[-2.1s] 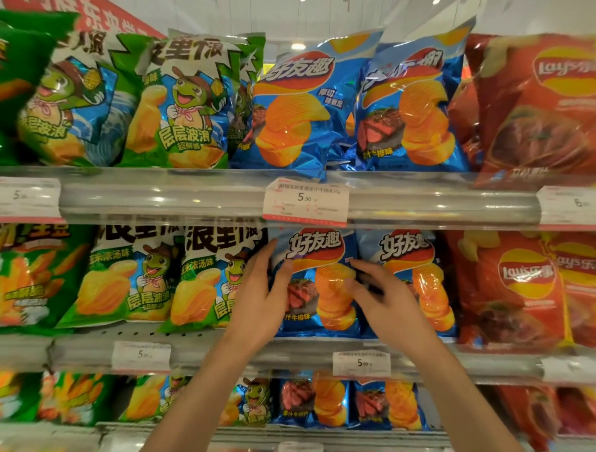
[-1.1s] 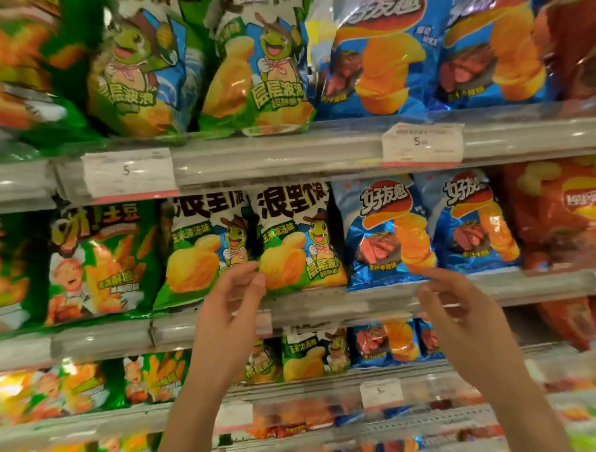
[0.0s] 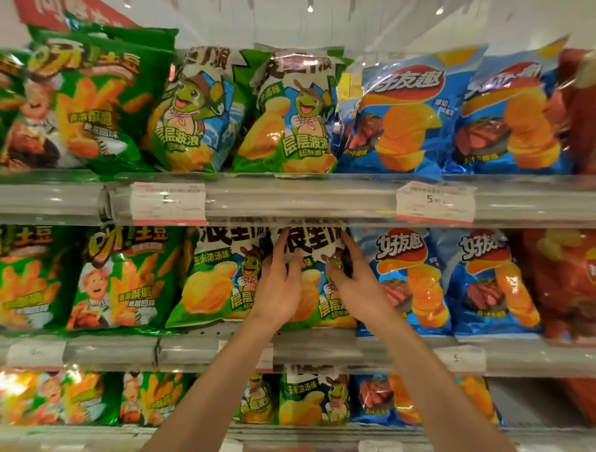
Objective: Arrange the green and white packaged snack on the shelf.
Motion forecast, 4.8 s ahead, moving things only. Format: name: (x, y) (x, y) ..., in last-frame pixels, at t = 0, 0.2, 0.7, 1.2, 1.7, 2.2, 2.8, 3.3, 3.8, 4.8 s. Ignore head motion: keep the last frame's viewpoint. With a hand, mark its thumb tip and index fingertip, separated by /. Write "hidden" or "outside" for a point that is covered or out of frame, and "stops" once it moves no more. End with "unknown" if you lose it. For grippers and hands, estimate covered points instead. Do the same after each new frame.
left hand: (298, 249)/(286, 226) (297, 251)/(282, 225) (296, 246)/(278, 225) (294, 244)/(277, 226) (298, 250)/(281, 227) (295, 287)/(293, 253) (251, 308)/(256, 284) (145, 320)/(155, 298) (201, 256)/(194, 224) (196, 241)/(192, 217)
right hand: (329, 263)/(342, 230) (333, 264)/(345, 230) (319, 249)/(341, 223) (317, 242)/(344, 225) (321, 248)/(339, 227) (317, 288)/(324, 251) (332, 304)/(334, 275) (279, 337)/(285, 321) (232, 263)/(251, 242) (218, 250)/(251, 221)

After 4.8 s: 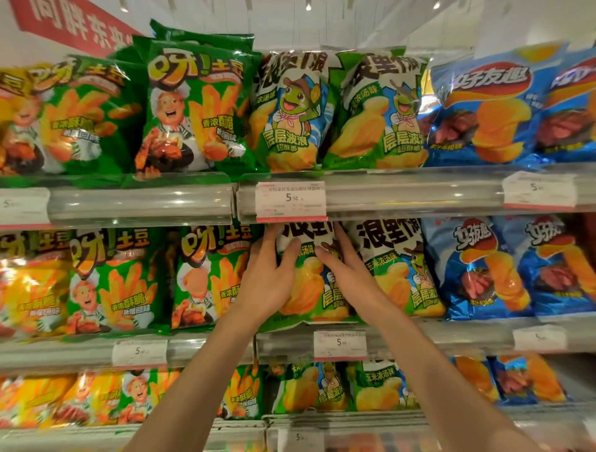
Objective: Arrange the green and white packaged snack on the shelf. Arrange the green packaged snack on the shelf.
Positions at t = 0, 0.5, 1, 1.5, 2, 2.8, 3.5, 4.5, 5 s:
green and white chip bag: (307, 274) (315, 270) stops
left hand: (295, 237)/(283, 215) (302, 247)/(282, 219) (295, 251)/(281, 219) (298, 251)/(283, 219) (303, 258)/(289, 228) (272, 353)/(266, 326) (149, 318)/(149, 292) (205, 257)/(181, 245) (192, 251)/(177, 226)
right hand: (315, 245)/(334, 217) (321, 250)/(342, 219) (372, 270)/(391, 236) (373, 269)/(389, 239) (374, 269)/(392, 239) (395, 358)/(388, 336) (254, 339)/(258, 320) (221, 255)/(248, 234) (232, 251)/(264, 225)

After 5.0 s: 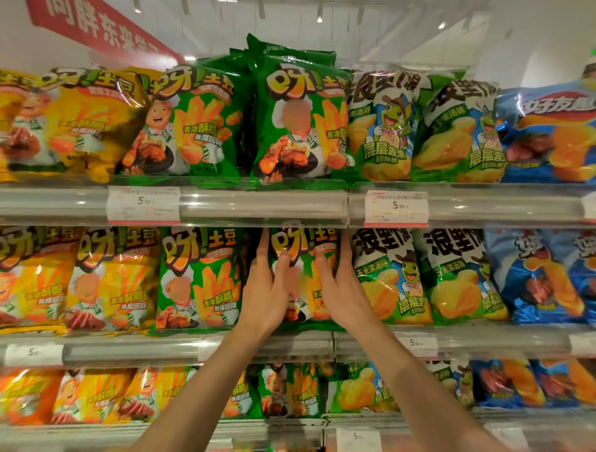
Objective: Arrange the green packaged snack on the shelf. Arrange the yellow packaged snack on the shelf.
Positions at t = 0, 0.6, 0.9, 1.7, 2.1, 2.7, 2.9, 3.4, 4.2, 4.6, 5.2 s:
green potato stick bag: (199, 278) (199, 278) (199, 278) (199, 278) (204, 277) (216, 278) (217, 278) (219, 278) (211, 278) (206, 277) (206, 277)
left hand: (284, 251)/(264, 227) (279, 271)/(260, 240) (240, 315)/(240, 290) (159, 305)/(161, 291) (165, 265)/(153, 241) (175, 245)/(166, 232) (177, 244)/(165, 231) (184, 241)/(180, 222) (183, 254)/(178, 231) (139, 316)/(143, 282) (84, 350)/(86, 329)
right hand: (321, 253)/(344, 230) (318, 266)/(333, 238) (336, 323)/(334, 307) (278, 315)/(272, 305) (229, 277)/(239, 258) (215, 246)/(242, 237) (217, 247)/(245, 236) (217, 245)/(234, 218) (208, 255)/(231, 229) (219, 318)/(223, 293) (243, 356)/(245, 340)

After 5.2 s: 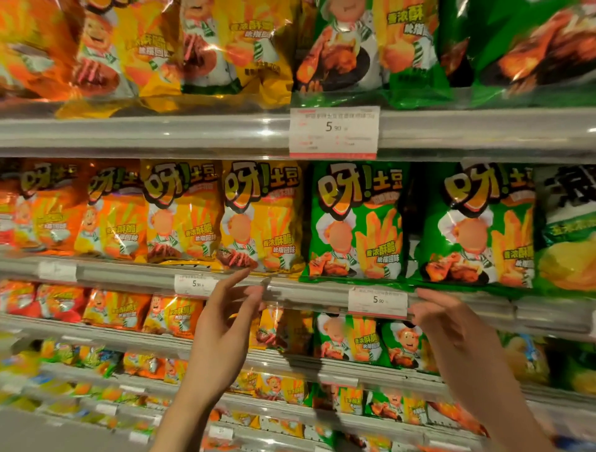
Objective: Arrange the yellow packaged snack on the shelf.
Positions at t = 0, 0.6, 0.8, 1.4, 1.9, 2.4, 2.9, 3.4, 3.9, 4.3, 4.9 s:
yellow potato stick bag: (182, 212) (182, 212) (182, 212) (182, 212) (182, 212) (182, 212) (182, 212) (182, 212) (178, 214) (198, 217) (199, 217)
left hand: (258, 291)/(254, 270) (174, 256)/(179, 241) (188, 233)/(193, 201) (239, 192)/(243, 178) (242, 194)/(250, 176) (237, 199)/(237, 177) (175, 259)/(179, 242) (131, 254)/(139, 238) (142, 208)/(139, 183) (163, 191)/(149, 176) (160, 187)/(152, 170)
right hand: (419, 316)/(413, 298) (281, 299)/(290, 286) (251, 256)/(267, 239) (270, 199)/(289, 170) (271, 204)/(283, 181) (265, 203)/(294, 175) (281, 272)/(277, 261) (262, 293)/(267, 278) (163, 214)/(189, 194) (185, 185)/(228, 186) (187, 185)/(230, 184)

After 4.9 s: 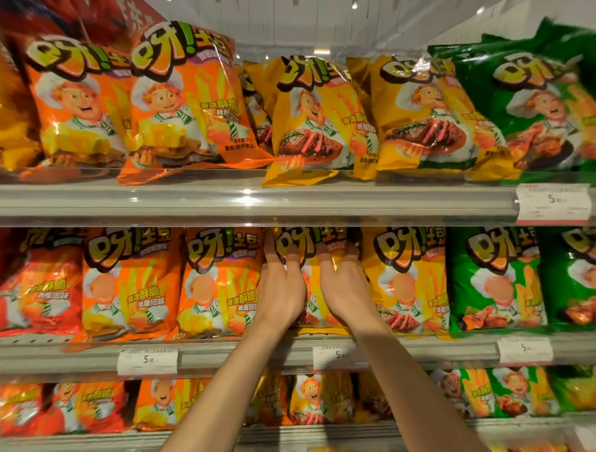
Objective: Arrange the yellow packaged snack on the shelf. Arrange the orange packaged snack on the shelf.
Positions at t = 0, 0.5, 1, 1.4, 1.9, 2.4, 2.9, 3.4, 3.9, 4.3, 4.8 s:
orange potato stick bag: (221, 281) (221, 281) (221, 281) (221, 281) (221, 281) (225, 281) (235, 281) (230, 279) (231, 281) (240, 280) (222, 281)
left hand: (290, 249)/(267, 231) (293, 257)/(297, 248) (292, 285)/(287, 254) (253, 318)/(255, 295) (168, 323)/(170, 310) (208, 265)/(198, 244) (211, 250)/(207, 230) (212, 245)/(197, 225) (204, 251)/(197, 230) (215, 259)/(218, 241) (192, 282)/(190, 255)
right hand: (323, 246)/(349, 242) (325, 261)/(330, 241) (328, 282)/(333, 251) (352, 323)/(345, 309) (319, 353)/(312, 341) (224, 263)/(255, 240) (243, 260)/(261, 232) (235, 251)/(261, 228) (239, 260)/(251, 236) (242, 260)/(254, 241) (235, 307)/(246, 279)

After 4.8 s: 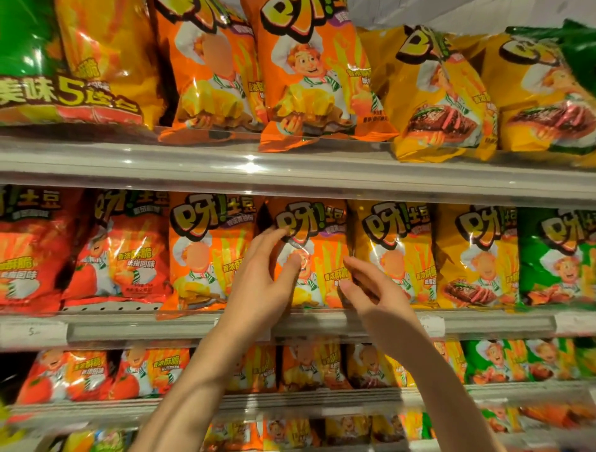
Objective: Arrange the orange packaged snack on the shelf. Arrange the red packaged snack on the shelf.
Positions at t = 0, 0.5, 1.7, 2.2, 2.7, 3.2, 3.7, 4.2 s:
left hand: (300, 253)/(289, 227) (252, 309)/(252, 290) (194, 223)/(180, 203) (191, 225)/(187, 208) (192, 228)/(190, 205) (111, 282)/(120, 260) (53, 300)/(61, 277) (84, 239)/(78, 211)
right hand: (342, 278)/(343, 253) (397, 319)/(388, 312) (217, 222)/(250, 196) (226, 223)/(252, 200) (223, 226)/(247, 200) (245, 298)/(246, 286) (243, 311)/(232, 300) (131, 248)/(133, 231)

